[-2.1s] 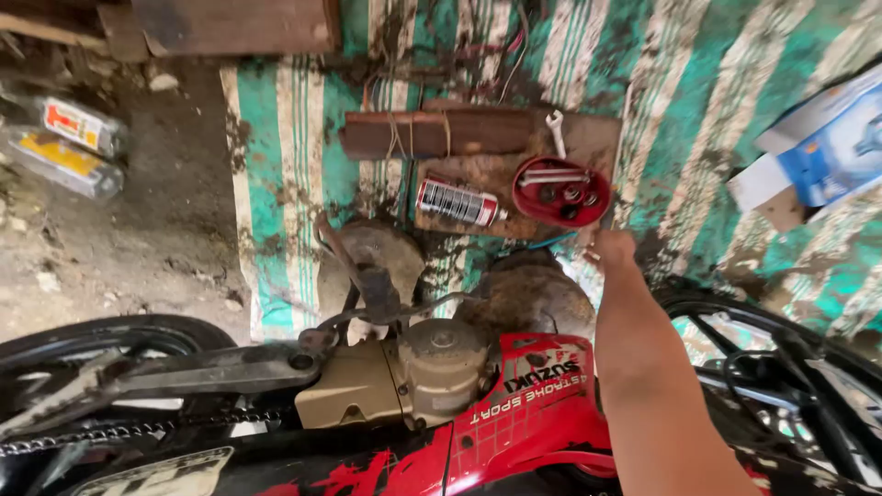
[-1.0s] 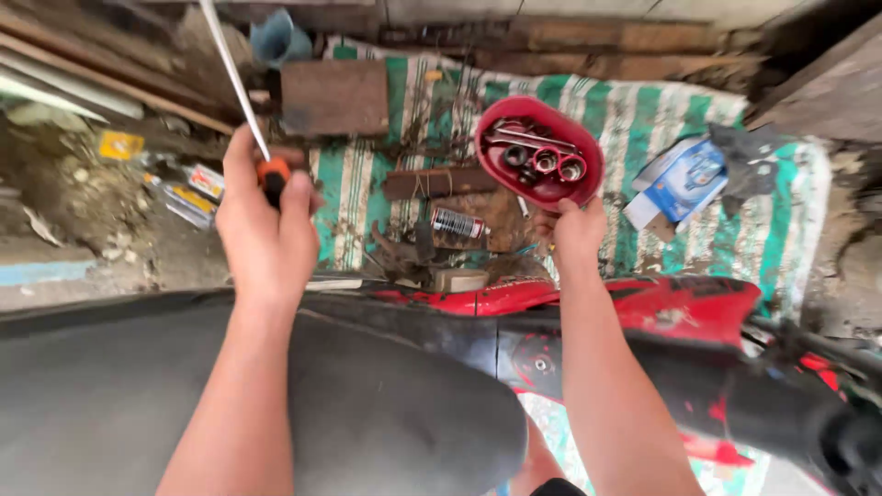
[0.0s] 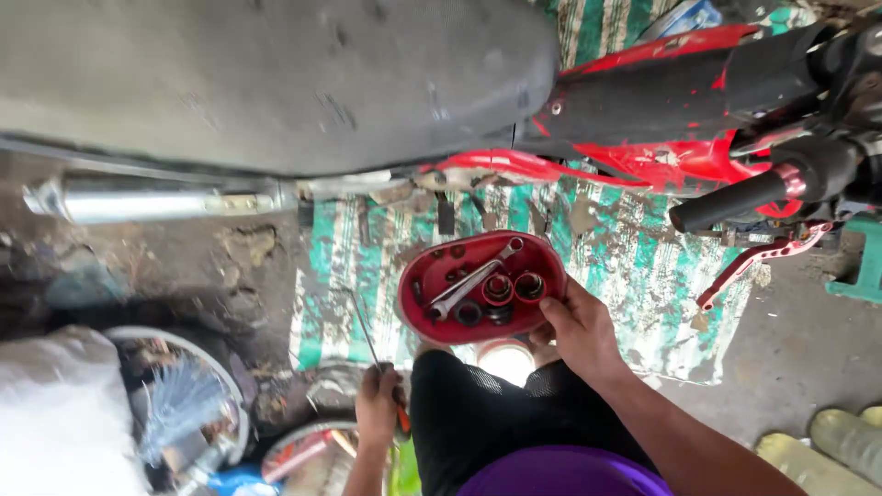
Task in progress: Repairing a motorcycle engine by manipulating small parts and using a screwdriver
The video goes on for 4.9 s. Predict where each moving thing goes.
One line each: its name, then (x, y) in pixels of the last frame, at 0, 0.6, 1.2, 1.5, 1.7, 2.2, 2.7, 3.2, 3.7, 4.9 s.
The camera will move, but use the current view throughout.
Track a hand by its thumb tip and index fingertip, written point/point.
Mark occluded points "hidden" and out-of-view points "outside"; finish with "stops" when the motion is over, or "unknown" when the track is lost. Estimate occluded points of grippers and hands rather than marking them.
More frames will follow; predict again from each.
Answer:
red oval plastic container: (481, 287) (506, 269) (510, 254) (502, 258) (500, 259) (511, 251) (539, 236) (504, 197) (476, 202) (459, 221)
screwdriver with orange and black handle: (379, 368) hidden hidden hidden hidden hidden (469, 295) (511, 275) (527, 270) (401, 249)
white paint can: (506, 361) (487, 342) (495, 340) (495, 345) (501, 350) (503, 298) hidden hidden hidden (498, 324)
silver wrench and hex key: (474, 278) (498, 265) (500, 254) (493, 257) (491, 258) (502, 250) (530, 238) (498, 200) (470, 206) (452, 223)
red metal ring: (529, 287) (532, 266) (533, 257) (525, 260) (522, 261) (535, 252) (565, 234) (533, 203) (503, 204) (476, 226)
black and silver round cap: (499, 314) (517, 287) (516, 273) (509, 276) (507, 277) (519, 268) (550, 253) (513, 218) (486, 223) (463, 239)
left hand: (390, 371)/(395, 368) (508, 347)/(502, 333) (523, 329)/(523, 333) (530, 335)/(525, 342) (539, 352)/(538, 349) (522, 299)/(517, 300) (483, 288)/(487, 281) (508, 291)/(510, 292) (520, 289)/(515, 288) (431, 249)/(425, 252)
right hand: (549, 303)/(534, 283) (544, 276)/(543, 272) (539, 267)/(538, 260) (533, 269)/(531, 264) (533, 271)/(527, 263) (542, 259)/(540, 254) (576, 242)/(573, 237) (541, 214)/(542, 206) (510, 216)/(514, 208) (477, 207)/(473, 203)

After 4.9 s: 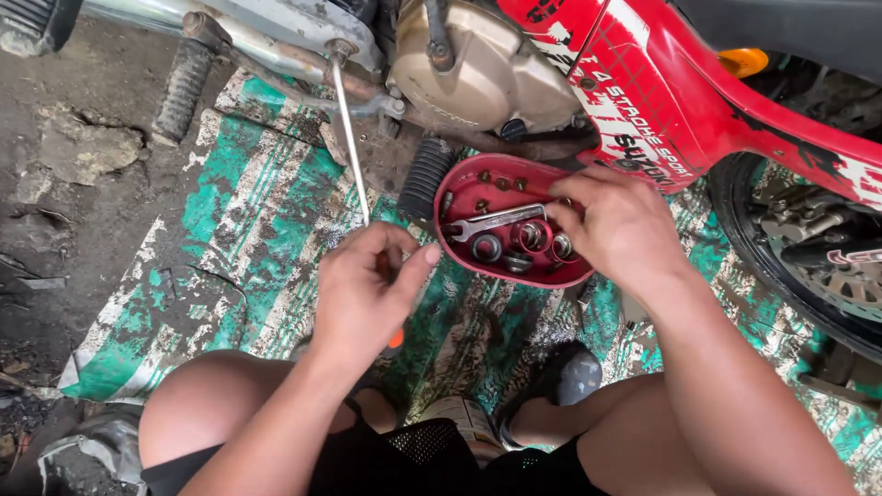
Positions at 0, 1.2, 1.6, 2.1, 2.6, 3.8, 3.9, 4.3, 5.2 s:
red oval plastic container: (514, 220) (503, 221) (523, 220) (525, 221) (525, 223) (500, 229) (499, 229) (496, 230) (488, 233)
screwdriver with orange and black handle: (367, 223) (397, 221) stops
silver wrench and hex key: (499, 218) (510, 193) (591, 169) (623, 142) (614, 157) (510, 199) (510, 200) (500, 196) (475, 189)
red metal ring: (565, 247) (564, 258) (569, 246) (569, 250) (569, 251) (561, 265) (561, 265) (555, 272) (550, 269)
right hand: (556, 209)/(550, 197) (528, 206)/(542, 206) (588, 182)/(589, 163) (617, 166)/(629, 155) (612, 180)/(628, 182) (535, 218)/(543, 213) (532, 218)/(543, 211) (521, 220)/(528, 207) (510, 222)/(513, 220)

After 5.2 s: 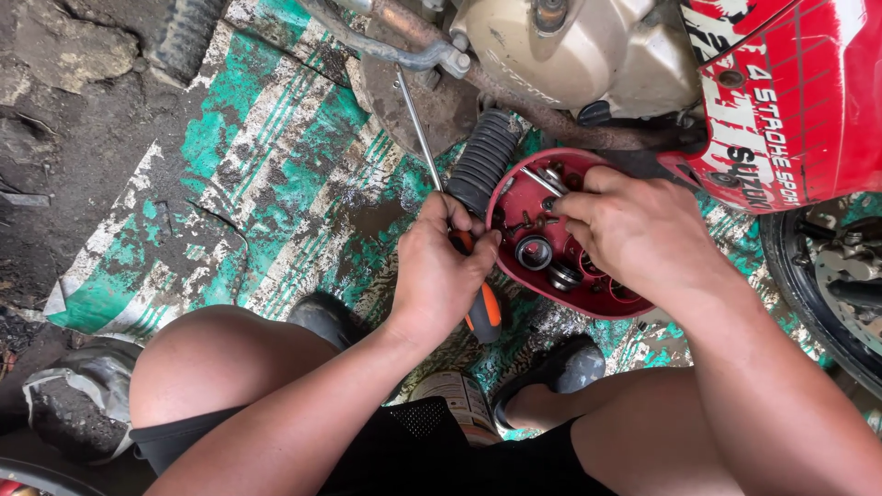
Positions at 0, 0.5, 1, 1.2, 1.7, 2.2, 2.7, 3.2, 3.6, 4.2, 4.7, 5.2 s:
red oval plastic container: (554, 237) (589, 230) (568, 237) (567, 235) (558, 234) (578, 233) (582, 236) (589, 234) stops
silver wrench and hex key: (547, 183) (545, 175) (539, 178) (552, 190) (544, 180) (545, 182) (567, 198) (582, 217) (584, 218) stops
small rusty screw: hidden hidden (543, 218) (543, 217) (544, 217) (556, 219) (589, 221) (692, 197) (678, 198) (672, 201) (671, 205) (669, 209)
right hand: (574, 224)/(578, 222) (518, 236)/(526, 232) (570, 198)/(558, 188) (590, 207)/(577, 192) (574, 229)/(555, 207) (573, 221)/(558, 204) (605, 221)/(583, 209) (723, 194)/(690, 176) (700, 204)/(675, 183) (686, 214)/(673, 195) (682, 217)/(677, 200) (678, 220)/(677, 203)

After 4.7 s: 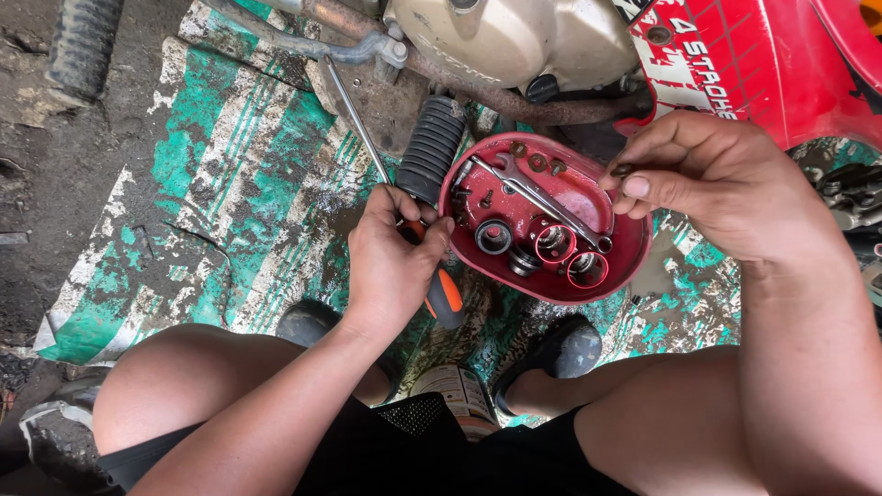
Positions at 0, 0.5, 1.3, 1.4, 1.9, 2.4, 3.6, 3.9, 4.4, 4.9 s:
silver wrench and hex key: (540, 201) (540, 200) (538, 194) (536, 193) (536, 195) (542, 196) (540, 201) (530, 195) stops
red metal ring: (587, 269) (587, 269) (590, 268) (592, 265) (594, 264) (597, 197) (601, 204) (600, 204) (603, 201) (598, 197)
right hand: (633, 184)/(627, 167) (630, 188)/(627, 170) (607, 255)/(590, 226) (595, 264)/(585, 230) (610, 255)/(624, 256) (648, 213)/(660, 201) (637, 260)/(633, 260) (570, 275)/(602, 279) (586, 268)/(613, 271) (603, 263)/(611, 268)

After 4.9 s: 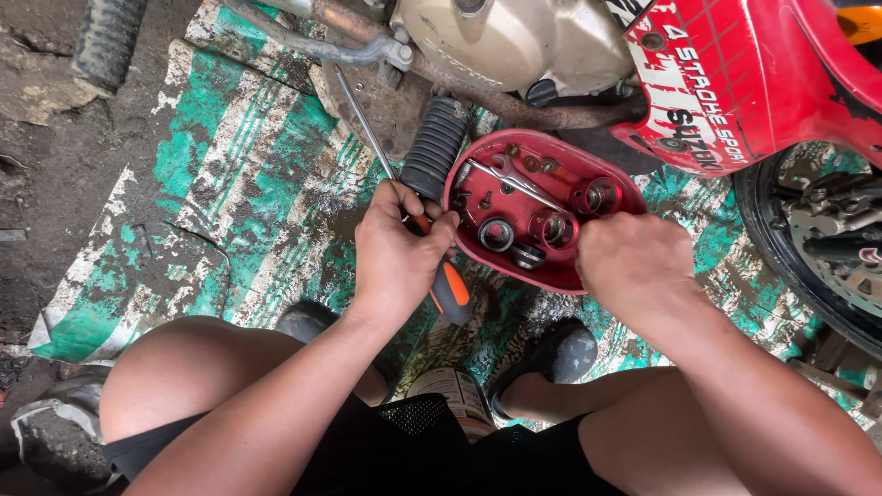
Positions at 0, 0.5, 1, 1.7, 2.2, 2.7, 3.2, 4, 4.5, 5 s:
red metal ring: (598, 196) (600, 200) (599, 197) (597, 199) (595, 197) (597, 203) (595, 205) (594, 208) (586, 211) (583, 206)
black and silver round cap: (528, 254) (526, 256) (535, 261) (605, 247) (615, 229) (600, 247) (564, 267) (561, 268) stops
small dark bolt: hidden hidden hidden hidden hidden hidden (628, 251) (645, 224) (618, 223) (575, 245)
right hand: (601, 262)/(608, 267) (581, 276)/(573, 260) (555, 284)/(548, 273) (622, 266)/(616, 257) (626, 254)/(626, 242) (618, 272)/(613, 261) (665, 273)/(614, 228) (662, 221)/(635, 205) (627, 230)/(610, 203) (583, 264)/(569, 240)

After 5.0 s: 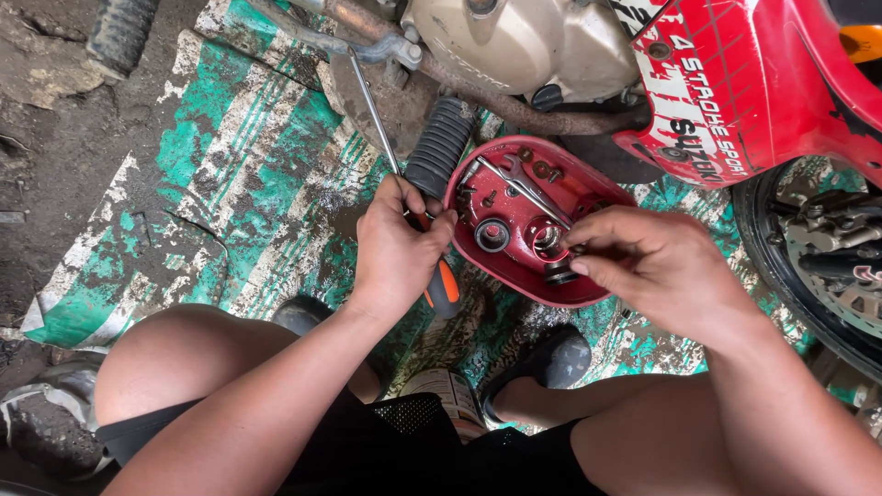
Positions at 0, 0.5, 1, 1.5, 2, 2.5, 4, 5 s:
red oval plastic container: (540, 220) (540, 222) (544, 222) (538, 218) (521, 218) (538, 220) stops
silver wrench and hex key: (532, 194) (533, 197) (543, 202) (536, 198) (499, 184) (536, 207) stops
red metal ring: (587, 211) (588, 213) (600, 216) (595, 215) (590, 215) (584, 215) hidden (587, 231)
small dark bolt: (577, 249) (594, 238) hidden hidden hidden hidden hidden hidden
right hand: (585, 268)/(572, 244) (603, 252)/(585, 232) (628, 231)/(613, 211) (557, 179)/(542, 160) (518, 156)/(519, 166) (570, 178)/(569, 174) (557, 168)/(541, 172) (571, 185)/(574, 188)

